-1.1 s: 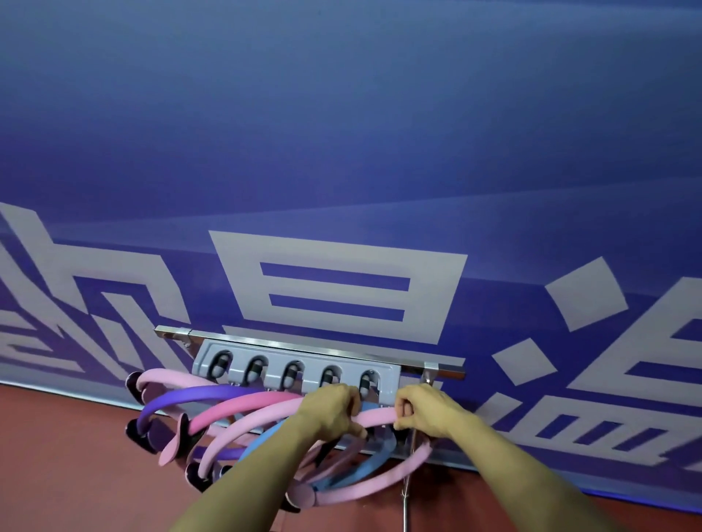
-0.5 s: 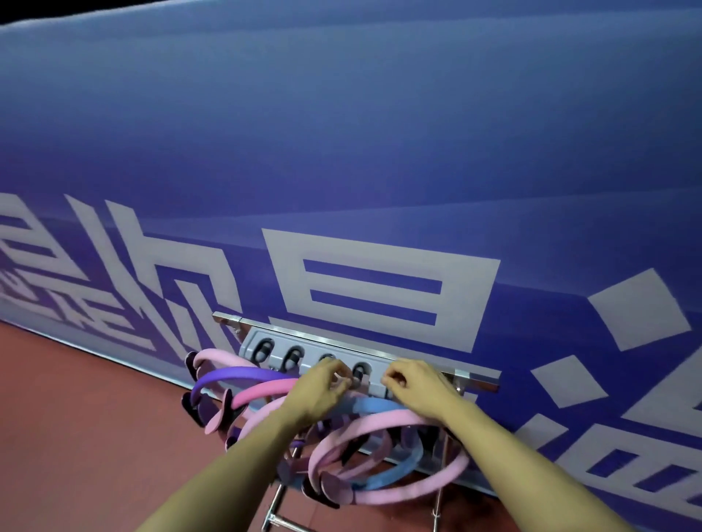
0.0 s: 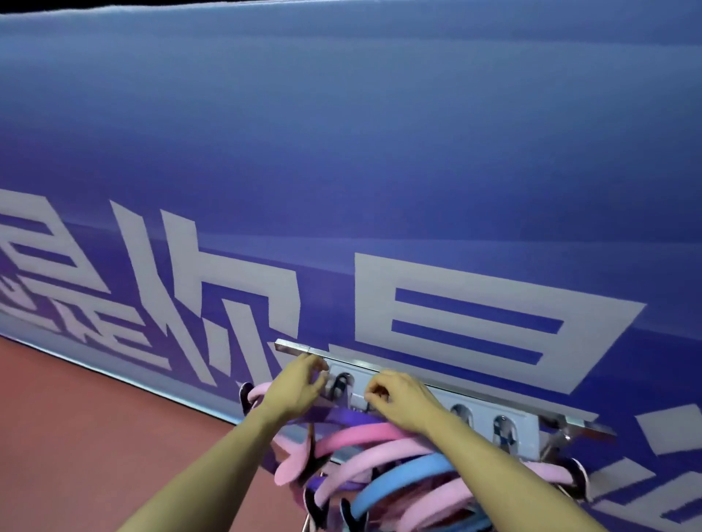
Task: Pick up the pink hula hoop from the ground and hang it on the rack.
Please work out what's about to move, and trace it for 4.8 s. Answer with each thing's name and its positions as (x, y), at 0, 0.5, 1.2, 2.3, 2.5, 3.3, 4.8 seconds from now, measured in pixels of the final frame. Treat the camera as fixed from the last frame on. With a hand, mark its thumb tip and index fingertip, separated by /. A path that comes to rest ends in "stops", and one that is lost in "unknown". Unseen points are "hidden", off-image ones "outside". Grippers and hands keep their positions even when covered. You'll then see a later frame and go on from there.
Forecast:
light pink ring hoop with black pads: (274, 422) (288, 414) (289, 417) (297, 423) hidden hidden (273, 426)
purple ring hoop with black pads: (329, 422) (329, 422) (288, 434) (287, 438) (300, 439) (335, 434) (302, 435)
left hand: (327, 375)/(326, 371) (313, 399)/(294, 403) (315, 405)/(289, 409) (320, 404)/(308, 394) (343, 424)/(335, 410) (347, 426)/(341, 406) (426, 444)/(422, 430)
right hand: (370, 394)/(370, 394) (324, 419)/(328, 405) (327, 423)/(326, 411) (389, 420)/(376, 423) (386, 421)/(382, 429) (377, 438)/(375, 423) (486, 456)/(482, 438)

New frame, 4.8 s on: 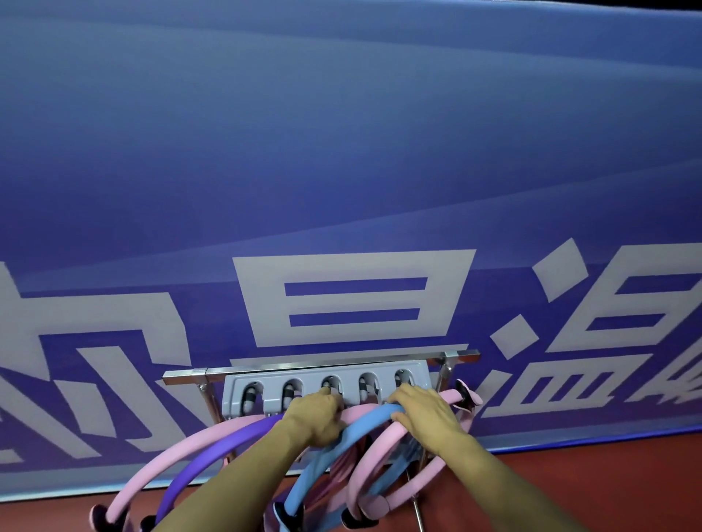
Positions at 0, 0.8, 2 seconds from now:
light pink ring hoop with black pads: (408, 455) (417, 454) (429, 455)
left hand: (342, 420)/(337, 408) (427, 422)/(409, 402) (426, 419)/(413, 414)
right hand: (392, 409)/(387, 396) (471, 406)/(448, 390) (461, 407)/(448, 397)

